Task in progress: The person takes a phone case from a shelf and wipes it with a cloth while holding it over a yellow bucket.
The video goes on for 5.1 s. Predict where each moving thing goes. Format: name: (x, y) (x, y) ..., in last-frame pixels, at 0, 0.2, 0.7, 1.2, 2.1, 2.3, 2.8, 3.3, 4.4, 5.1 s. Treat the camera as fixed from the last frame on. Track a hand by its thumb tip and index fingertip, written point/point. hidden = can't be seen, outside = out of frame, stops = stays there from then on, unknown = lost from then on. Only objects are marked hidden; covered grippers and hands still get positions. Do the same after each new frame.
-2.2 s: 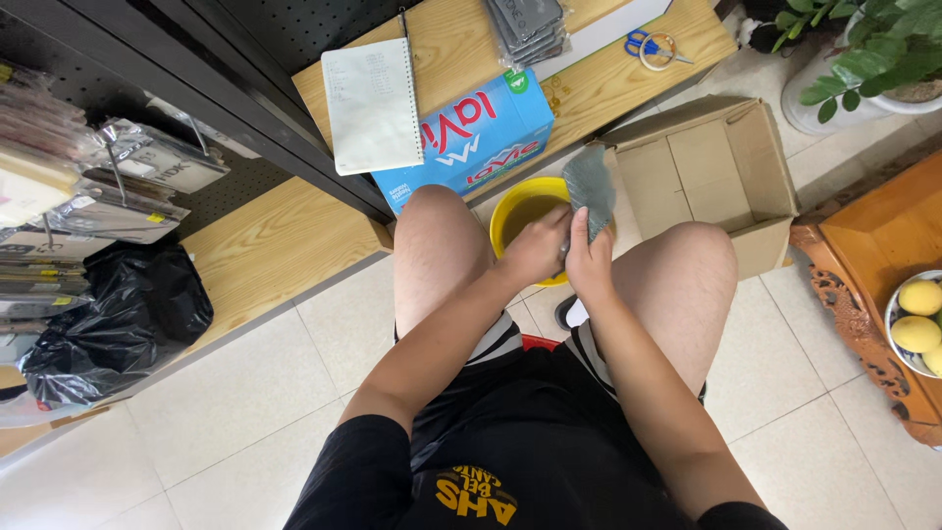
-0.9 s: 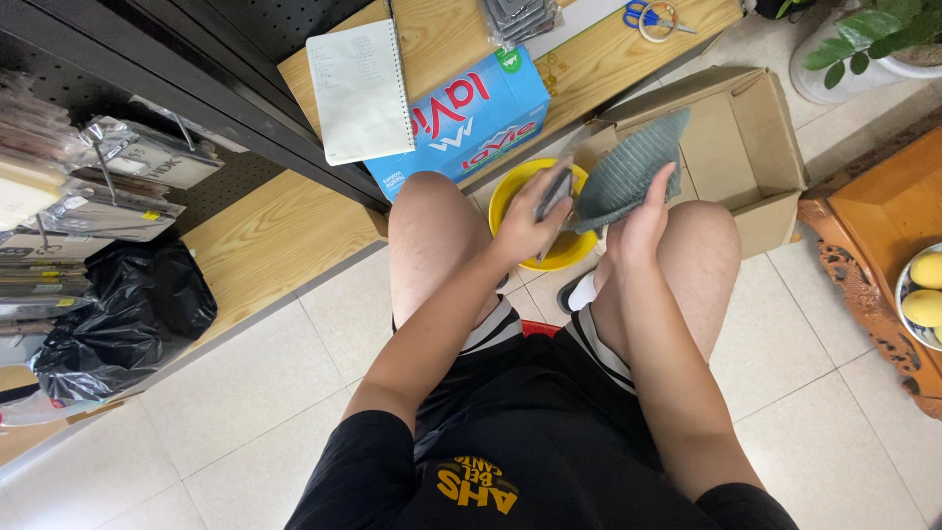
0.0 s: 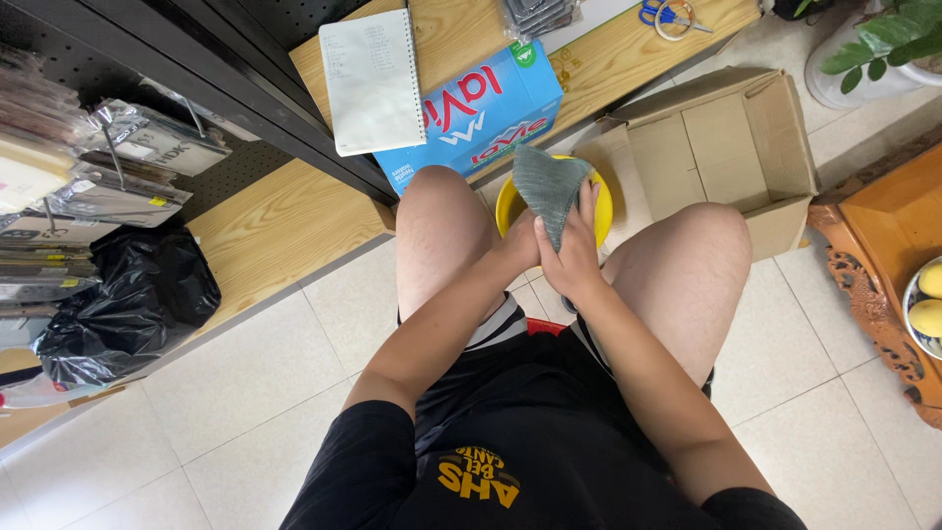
brown patterned phone case in clear plastic sleeve: hidden hidden (565, 193) (560, 189) (552, 181) (549, 179) (571, 197) (591, 215) (549, 213) (569, 160)
grey-green ribbed cloth: (549, 187) (571, 175) (630, 182) (539, 215) (612, 183) (598, 197) (571, 187) (620, 180) (609, 189) (600, 219)
left hand: (576, 216)/(584, 181) (577, 235)/(591, 196) (570, 208)/(586, 163) (571, 234)/(585, 207) (559, 191)/(570, 147) (552, 191)/(562, 144) (559, 217)/(571, 187) (583, 240)/(620, 190) (557, 196)/(569, 144) (481, 139)/(509, 123)
right hand: (535, 218)/(542, 181) (562, 199)/(559, 175) (645, 160)/(640, 172) (546, 211)/(537, 183) (668, 179)/(602, 153) (637, 165)/(606, 158) (546, 216)/(553, 191) (637, 146)/(612, 164) (639, 154)/(618, 168) (609, 168)/(613, 163)

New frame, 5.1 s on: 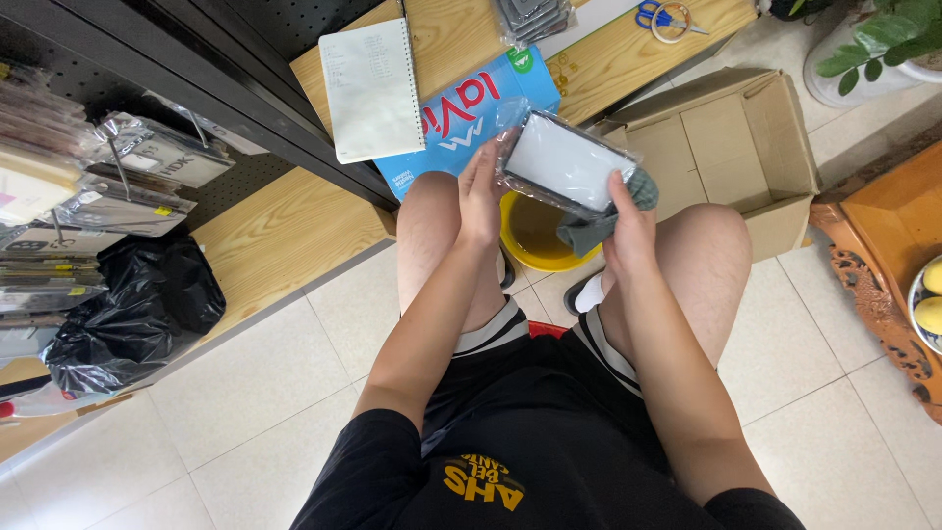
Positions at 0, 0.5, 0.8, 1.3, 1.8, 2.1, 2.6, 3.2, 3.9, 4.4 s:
brown patterned phone case in clear plastic sleeve: (568, 163) (595, 187) (569, 174) (550, 172) (508, 156) (533, 169) (553, 149) (545, 161) (535, 175) (561, 161)
grey-green ribbed cloth: (601, 222) (621, 220) (582, 241) (553, 259) (564, 227) (589, 192) (547, 202) (591, 172) (640, 178) (581, 181)
left hand: (481, 144)/(508, 128) (514, 146)/(526, 152) (528, 195)/(543, 148) (586, 229)/(554, 143) (490, 148)/(517, 141) (518, 148)/(547, 159) (558, 170)/(571, 178) (591, 193)/(602, 182) (548, 172)/(543, 168) (557, 164)/(571, 166)
right hand: (608, 172)/(612, 166) (643, 162)/(644, 164) (611, 179)/(603, 184) (573, 194)/(559, 196) (583, 192)/(570, 201) (572, 208)/(584, 199) (527, 238)/(535, 208) (579, 197)/(555, 198) (636, 177)/(642, 168) (543, 206)/(557, 179)

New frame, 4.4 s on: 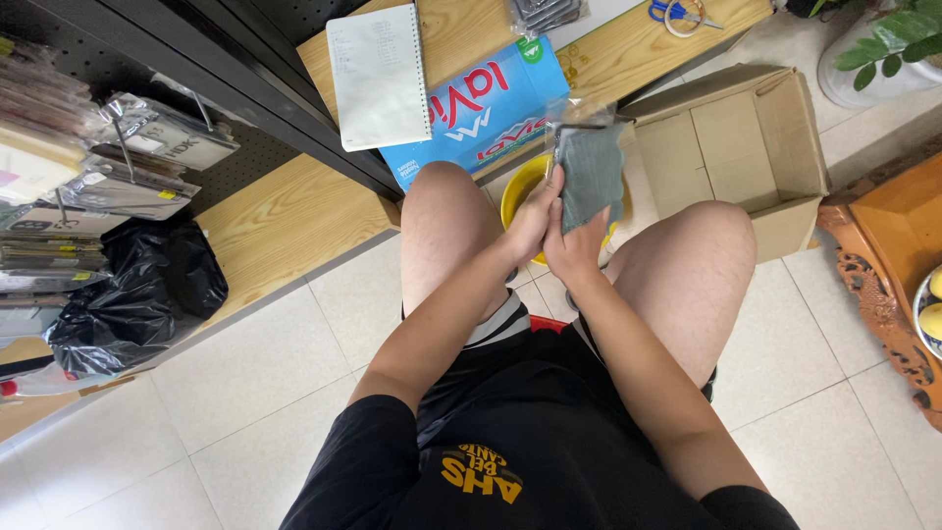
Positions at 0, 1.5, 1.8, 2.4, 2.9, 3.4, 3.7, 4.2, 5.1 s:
brown patterned phone case in clear plastic sleeve: (571, 153) (566, 148) (577, 173) (589, 189) (571, 151) (598, 183) (614, 202) (581, 176) (551, 149)
grey-green ribbed cloth: (590, 174) (576, 184) (615, 169) (659, 169) (565, 190) (631, 158) (651, 148) (664, 174) (553, 207)
left hand: (568, 156)/(581, 158) (540, 151)/(566, 162) (571, 180)/(597, 177) (588, 184)/(608, 176) (522, 157)/(579, 165) (586, 205)/(603, 192) (598, 214)/(624, 194) (593, 183)/(584, 161) (540, 152)/(546, 128)
right hand: (551, 199)/(566, 171) (538, 213)/(560, 174) (568, 201)/(578, 173) (676, 177)/(665, 165) (535, 223)/(544, 194) (606, 191)/(605, 173) (660, 173)/(620, 182) (692, 161)/(672, 162) (535, 237)/(529, 217)

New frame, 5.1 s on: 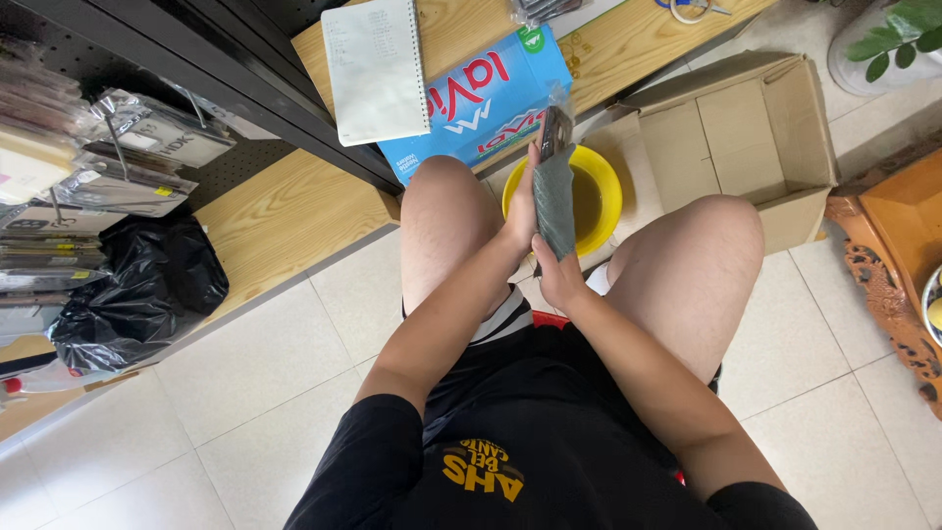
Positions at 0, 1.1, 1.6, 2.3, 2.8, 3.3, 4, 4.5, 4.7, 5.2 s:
brown patterned phone case in clear plastic sleeve: (553, 144) (588, 228) (530, 158) (561, 200) (587, 221) (586, 198) (573, 141) (600, 210) (613, 213) (588, 226)
grey-green ribbed cloth: (555, 203) (657, 150) (596, 180) (591, 171) (642, 153) (657, 160) (578, 189) (674, 146) (658, 154) (641, 159)
left hand: (542, 148)/(548, 123) (606, 220)/(623, 188) (519, 137)/(531, 115) (532, 162)/(565, 154) (600, 199)/(615, 171) (602, 220)/(609, 161) (560, 158)/(571, 134) (600, 204)/(611, 162) (601, 242)/(629, 188) (606, 228)/(617, 187)
right hand: (537, 234)/(530, 213) (635, 182)/(629, 162) (598, 200)/(599, 187) (567, 197)/(567, 180) (618, 177)/(611, 163) (672, 145)/(662, 150) (553, 217)/(553, 190) (637, 170)/(630, 153) (693, 164)/(634, 162) (646, 182)/(628, 164)

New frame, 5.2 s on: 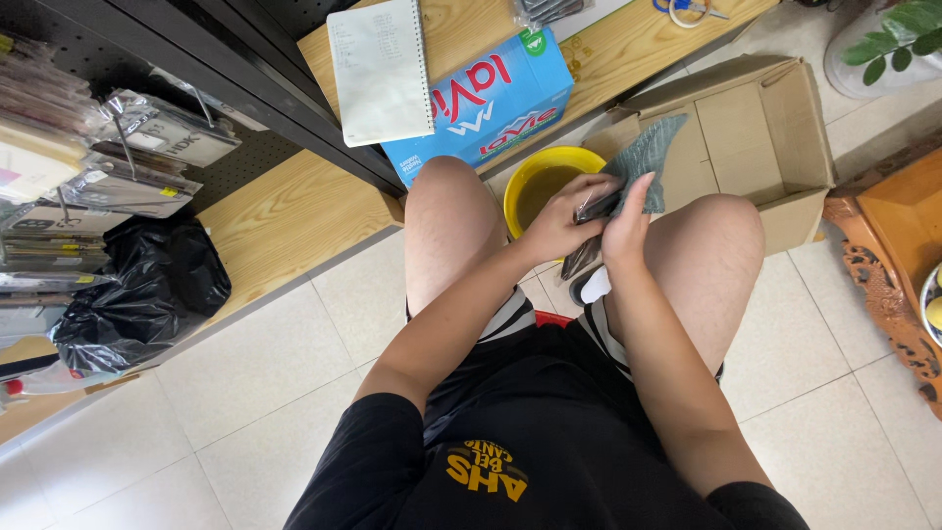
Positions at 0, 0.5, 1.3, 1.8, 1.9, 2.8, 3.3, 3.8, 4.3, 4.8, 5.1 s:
brown patterned phone case in clear plastic sleeve: (592, 225) (579, 198) (594, 209) (604, 217) (581, 188) (569, 193) (563, 196) (554, 187) (560, 179) stops
grey-green ribbed cloth: (645, 159) (658, 167) (582, 180) (641, 158) (637, 169) (584, 171) (658, 169) (619, 189) (626, 189) (642, 187) (633, 190)
left hand: (610, 227)/(621, 186) (596, 180)/(601, 145) (584, 211)/(591, 207) (596, 220)/(637, 189) (597, 192)/(621, 150) (575, 192)/(586, 166) (570, 173)/(570, 145) (557, 148)/(548, 136) (571, 160)/(558, 148) (556, 155)/(576, 164) (582, 172)/(584, 164)
right hand: (650, 181)/(631, 164) (670, 163)/(660, 157) (549, 213)/(558, 187) (660, 141)/(647, 142) (660, 139)/(653, 149) (554, 204)/(569, 173) (686, 147)/(688, 142) (576, 182)/(581, 199) (588, 175)/(592, 202) (602, 162)/(609, 181) (596, 166)/(603, 184)

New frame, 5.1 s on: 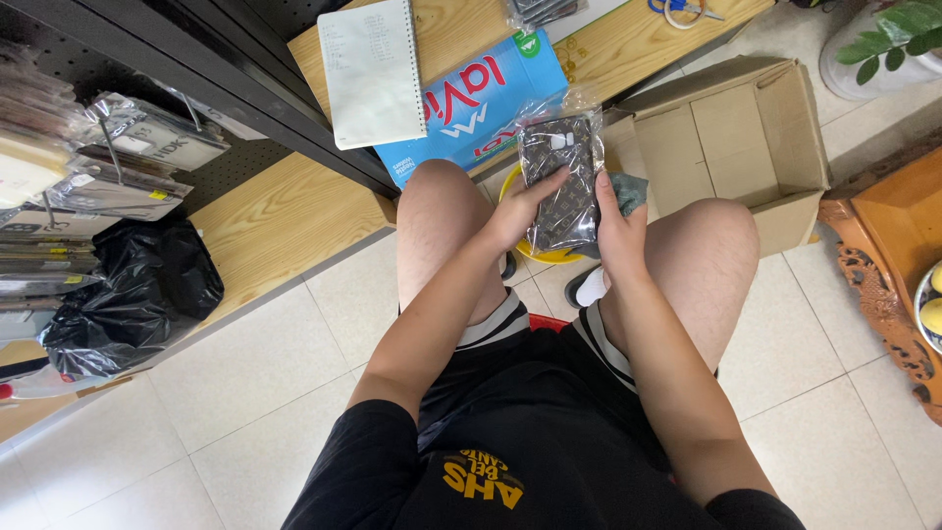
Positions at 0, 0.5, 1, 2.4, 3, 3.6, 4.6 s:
brown patterned phone case in clear plastic sleeve: (561, 181) (560, 177) (589, 227) (505, 159) (512, 154) stops
grey-green ribbed cloth: (627, 193) (602, 180) (647, 154) (556, 213) (593, 206) (545, 236) (540, 237)
left hand: (575, 175)/(578, 167) (579, 172)/(583, 188) (604, 217)/(592, 240) (494, 134)/(482, 110) (487, 134)/(517, 107) (492, 135)/(541, 121) (486, 135)/(529, 118)
right hand: (589, 169)/(597, 187) (572, 196)/(586, 176) (631, 170)/(608, 169) (548, 223)/(546, 202) (567, 203)/(591, 239) (543, 208)/(541, 199) (541, 222)/(546, 213)

